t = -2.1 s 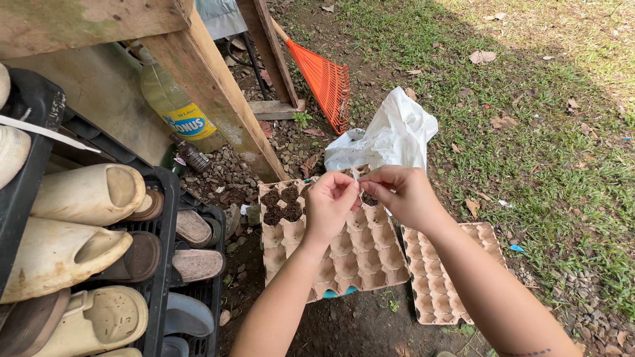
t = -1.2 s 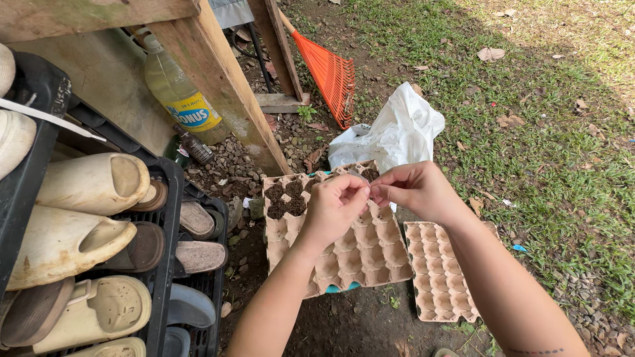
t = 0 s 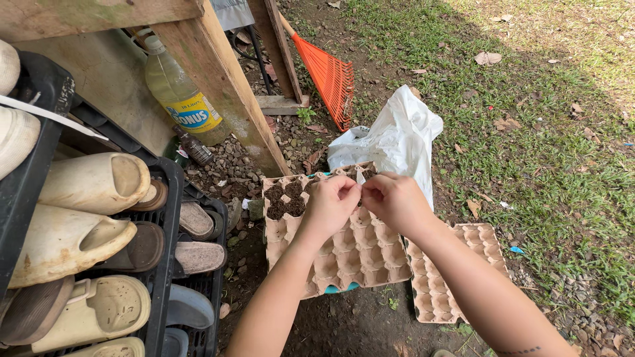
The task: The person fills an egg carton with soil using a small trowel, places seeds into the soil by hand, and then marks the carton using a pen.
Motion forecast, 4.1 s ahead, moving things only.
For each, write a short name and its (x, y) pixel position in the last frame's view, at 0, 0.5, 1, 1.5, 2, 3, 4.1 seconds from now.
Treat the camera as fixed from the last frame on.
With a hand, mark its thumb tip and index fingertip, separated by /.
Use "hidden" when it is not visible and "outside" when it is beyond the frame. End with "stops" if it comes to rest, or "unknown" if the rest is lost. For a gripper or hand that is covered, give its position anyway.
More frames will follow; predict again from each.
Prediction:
small clear plastic seed bag: (360, 182) (353, 175) (345, 177) (343, 176) (345, 178) (339, 173) (294, 195)
left hand: (359, 188)/(359, 193) (346, 183)/(347, 185) (345, 183)/(347, 185) (339, 186)/(339, 185) (341, 180)/(344, 175) (338, 178)/(336, 175) (258, 174)/(297, 150)
right hand: (365, 195)/(366, 189) (351, 188)/(355, 185) (352, 184)/(355, 182) (345, 193)/(349, 185) (346, 186)/(350, 187) (341, 187)/(335, 159) (309, 196)/(287, 183)

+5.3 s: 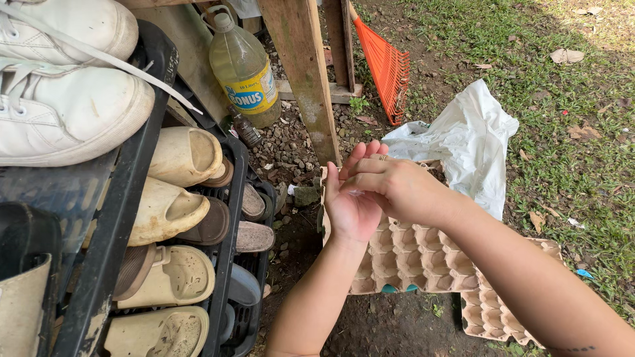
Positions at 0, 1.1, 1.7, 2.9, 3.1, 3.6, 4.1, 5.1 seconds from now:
small clear plastic seed bag: (355, 191) (356, 179) (357, 174) (355, 172) (356, 177) (350, 171) (340, 167) (332, 172)
left hand: (328, 161)/(363, 146) (336, 172)/(352, 147) (334, 169)/(349, 146) (330, 169)/(347, 143) (329, 170)/(348, 142) (327, 171)/(347, 143) (319, 173)/(337, 146) (312, 175)/(330, 147)
right hand: (371, 200)/(348, 191) (362, 184)/(350, 167) (369, 170)/(365, 157) (363, 193)/(363, 186) (364, 195)/(363, 187) (360, 190)/(361, 184) (367, 206)/(354, 197) (359, 212)/(345, 200)

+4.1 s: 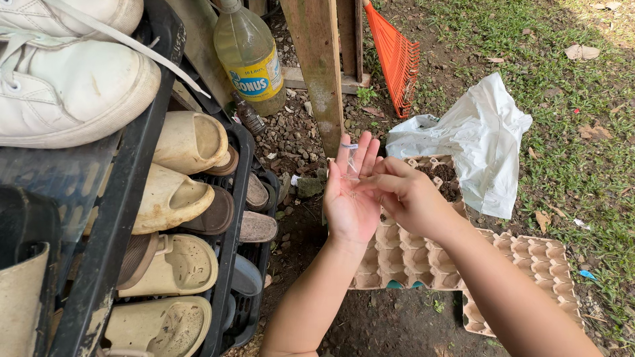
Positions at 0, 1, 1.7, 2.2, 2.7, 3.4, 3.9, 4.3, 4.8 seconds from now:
small clear plastic seed bag: (348, 157) (339, 161) (326, 162) (321, 163) (325, 165) (304, 160) (305, 160) (307, 161) (331, 163)
left hand: (326, 162)/(346, 135) (319, 164)/(338, 136) (307, 166)/(325, 139) (302, 168)/(320, 139) (308, 169)/(324, 142) (290, 165)/(301, 143) (291, 166)/(303, 142) (292, 166)/(304, 143) (310, 168)/(329, 141)
right hand: (375, 198)/(362, 188) (366, 204)/(352, 191) (351, 196)/(346, 188) (345, 200)/(337, 192) (351, 198)/(343, 189) (353, 191)/(353, 192) (349, 193)/(346, 191) (349, 190)/(347, 185) (354, 201)/(335, 191)

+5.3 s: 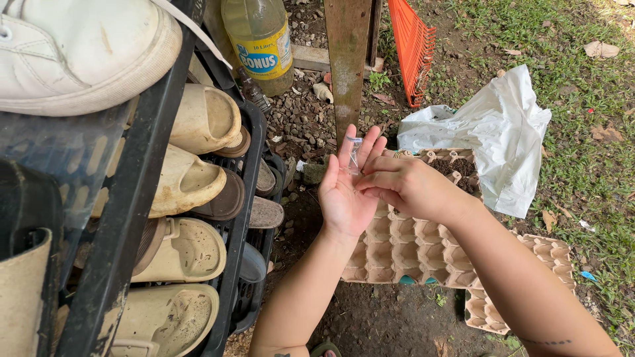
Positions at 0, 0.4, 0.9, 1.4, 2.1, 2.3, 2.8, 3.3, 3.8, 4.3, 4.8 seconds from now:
small clear plastic seed bag: (353, 153) (354, 153) (347, 150) (328, 147) (331, 147) (333, 147) (335, 148) (360, 153) stops
left hand: (330, 153)/(352, 125) (331, 153)/(356, 125) (328, 153)/(350, 127) (311, 150)/(327, 126) (315, 150)/(331, 126) (316, 151)/(331, 127) (317, 151)/(333, 127) (337, 154)/(359, 126) stops
right hand: (376, 197)/(362, 186) (373, 200)/(363, 192) (375, 183)/(371, 178) (375, 181)/(376, 180) (377, 183)/(374, 184) (377, 182)/(376, 184) (377, 175)/(376, 171) (387, 200)/(362, 184) (398, 208)/(370, 192) (399, 208)/(376, 195) (399, 210)/(371, 193)

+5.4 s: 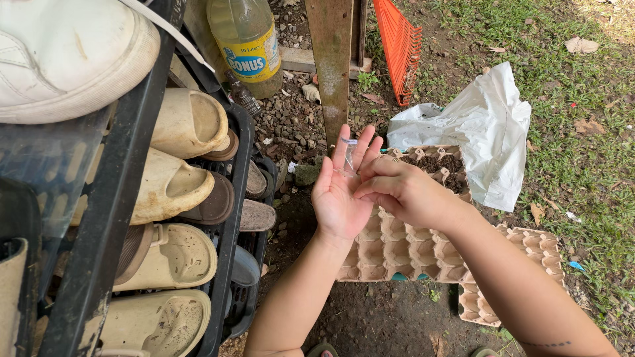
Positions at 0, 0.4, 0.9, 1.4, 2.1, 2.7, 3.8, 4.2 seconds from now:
small clear plastic seed bag: (348, 155) (348, 156) (346, 155) (333, 151) (339, 151) (349, 153) (359, 158) (360, 159)
left hand: (325, 156)/(346, 126) (325, 156)/(348, 128) (324, 156)/(345, 127) (317, 154)/(332, 129) (321, 153)/(337, 129) (327, 154)/(345, 128) (339, 157)/(358, 135) (339, 157)/(359, 135)
right hand: (373, 205)/(360, 196) (366, 206)/(356, 197) (364, 204)/(360, 195) (393, 182)/(391, 180) (389, 183)/(386, 182) (380, 183)/(375, 175) (411, 188)/(409, 187) (410, 186)/(405, 185)

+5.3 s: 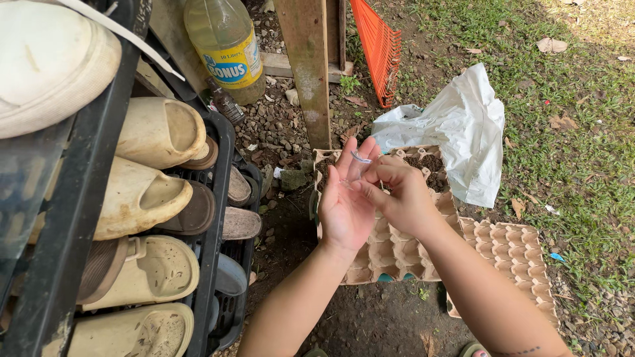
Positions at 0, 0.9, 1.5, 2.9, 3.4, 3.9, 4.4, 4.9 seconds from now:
left hand: (327, 166)/(352, 140) (327, 166)/(354, 145) (334, 161)/(357, 136) (327, 160)/(347, 136) (331, 160)/(355, 134) (326, 162)/(351, 135) (326, 163)/(351, 136) (341, 159)/(367, 134)
right hand: (358, 188)/(364, 185) (356, 186)/(357, 181) (372, 203)/(363, 193) (397, 184)/(393, 180) (377, 205)/(361, 191) (379, 210)/(360, 197) (370, 208)/(357, 194) (372, 206)/(367, 194)

